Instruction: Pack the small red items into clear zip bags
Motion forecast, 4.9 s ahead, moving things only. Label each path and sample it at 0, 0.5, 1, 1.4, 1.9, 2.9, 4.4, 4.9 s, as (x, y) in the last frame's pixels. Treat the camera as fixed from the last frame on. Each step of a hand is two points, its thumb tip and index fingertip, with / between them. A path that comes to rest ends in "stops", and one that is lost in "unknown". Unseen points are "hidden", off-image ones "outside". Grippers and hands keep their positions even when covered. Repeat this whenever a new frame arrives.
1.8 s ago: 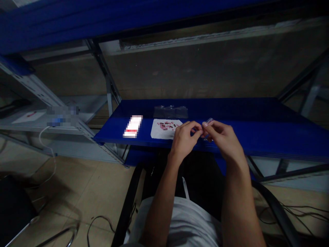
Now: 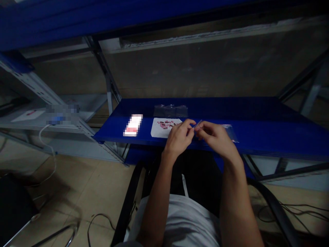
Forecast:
small clear zip bag: (197, 129) (196, 126) (188, 125) (184, 126) (181, 127) (177, 114) (177, 120) (176, 120)
left hand: (193, 129)/(198, 126) (188, 127)/(196, 123) (182, 124)/(189, 119) (183, 127)/(181, 119) (177, 129)/(178, 123) (171, 120)/(174, 115) (170, 120)/(173, 119) (172, 119)/(173, 119)
right hand: (195, 129)/(196, 133) (195, 126)/(196, 133) (191, 122)/(191, 128) (190, 128)/(191, 123) (188, 128)/(190, 127) (185, 116)/(183, 117) (179, 123)/(179, 119) (178, 122)/(178, 123)

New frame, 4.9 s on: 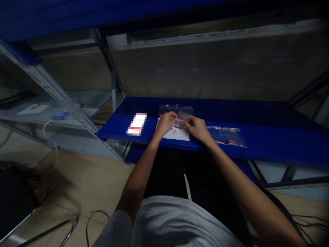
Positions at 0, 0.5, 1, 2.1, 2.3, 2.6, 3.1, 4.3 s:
small clear zip bag: (181, 121) (187, 118) (191, 125) (177, 106) (168, 106) (163, 108) (167, 108) (170, 109)
left hand: (177, 119)/(178, 119) (184, 118)/(182, 114) (185, 122)/(188, 113) (171, 108)/(173, 107) (164, 108)/(165, 107) (160, 108)/(159, 105) (160, 105)/(162, 103) (206, 127)/(208, 128)
right hand: (183, 122)/(183, 123) (190, 118)/(190, 116) (195, 128)/(197, 125) (182, 111)/(180, 110) (174, 109)/(173, 108) (170, 110)/(169, 106) (173, 111)/(173, 108) (214, 127)/(212, 131)

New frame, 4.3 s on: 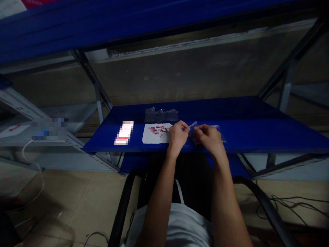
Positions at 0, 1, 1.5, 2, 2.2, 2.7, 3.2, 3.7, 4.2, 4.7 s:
small clear zip bag: (194, 132) (189, 132) (186, 130) (185, 126) (187, 128) (185, 128) (185, 129) (183, 127) (177, 129) (173, 130)
left hand: (188, 128)/(189, 129) (190, 135)/(188, 136) (196, 136)/(189, 138) (191, 130)/(188, 135) (190, 129)/(189, 133) (180, 127)/(179, 132) (186, 130)/(183, 127) (179, 130)/(187, 128) (176, 130)/(179, 127) (171, 130)/(170, 127)
right hand: (194, 128)/(194, 132) (185, 130)/(188, 129) (186, 129)/(186, 131) (187, 128)/(188, 128) (186, 128)/(189, 131) (187, 129)/(188, 133) (184, 130)/(186, 135) (185, 129)/(187, 134) (178, 131)/(181, 136) (179, 128)/(177, 128)

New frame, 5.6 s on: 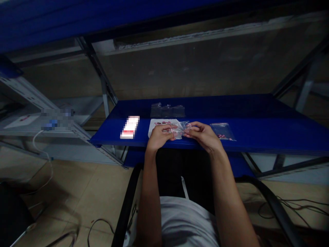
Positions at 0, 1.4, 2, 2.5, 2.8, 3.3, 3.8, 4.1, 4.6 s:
small clear zip bag: (178, 129) (170, 118) (166, 122) (168, 124) (168, 122) (176, 117) (182, 127) (182, 119) (168, 108)
left hand: (178, 134)/(178, 128) (164, 124)/(166, 117) (164, 125)/(168, 121) (164, 125)/(167, 120) (162, 123)/(167, 119) (175, 120)/(173, 114) (179, 124)/(182, 120) (182, 125)/(178, 116) (164, 112)/(163, 108)
right hand: (185, 131)/(188, 126) (179, 120)/(176, 121) (174, 122)/(168, 121) (174, 129)/(174, 127) (175, 126)/(174, 125) (180, 121)/(184, 118) (190, 125)/(191, 123) (188, 125)/(190, 123) (174, 111)/(172, 110)

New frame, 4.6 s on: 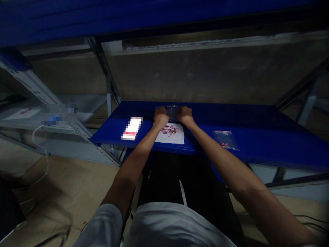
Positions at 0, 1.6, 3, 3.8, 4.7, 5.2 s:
small clear zip bag: (226, 140) (231, 136) (207, 132) (203, 133) (198, 136) (195, 135)
left hand: (168, 115)/(166, 111) (220, 140)/(219, 134) (200, 133)/(203, 128) (197, 134)/(201, 131) (191, 134)/(197, 131) (192, 133)/(194, 133)
right hand: (177, 115)/(176, 114) (235, 138)/(237, 140) (199, 127)/(201, 130) (196, 131)/(198, 132) (194, 135)/(195, 137) (191, 131)/(192, 135)

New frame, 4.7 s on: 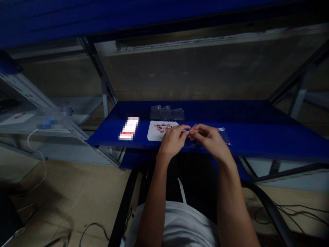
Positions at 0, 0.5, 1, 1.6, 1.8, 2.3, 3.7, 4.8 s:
small clear zip bag: (193, 133) (190, 132) (187, 131) (185, 132) (187, 132) (188, 130) (184, 130) (157, 126)
left hand: (187, 132)/(192, 129) (187, 131)/(190, 130) (184, 130)/(186, 133) (183, 129)/(185, 133) (183, 130)/(185, 134) (182, 129)/(186, 132) (180, 133)/(179, 128) (153, 131)/(154, 124)
right hand: (189, 132)/(191, 134) (186, 128)/(188, 132) (185, 127)/(186, 133) (187, 129)/(187, 133) (187, 130)/(187, 134) (191, 130)/(192, 135) (190, 131)/(190, 126) (162, 121)/(158, 123)

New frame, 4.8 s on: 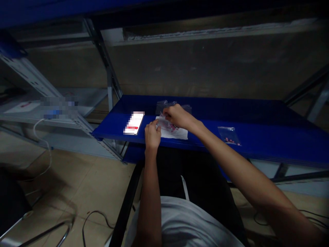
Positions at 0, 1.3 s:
right hand: (169, 117)/(164, 119) (169, 121)/(163, 112)

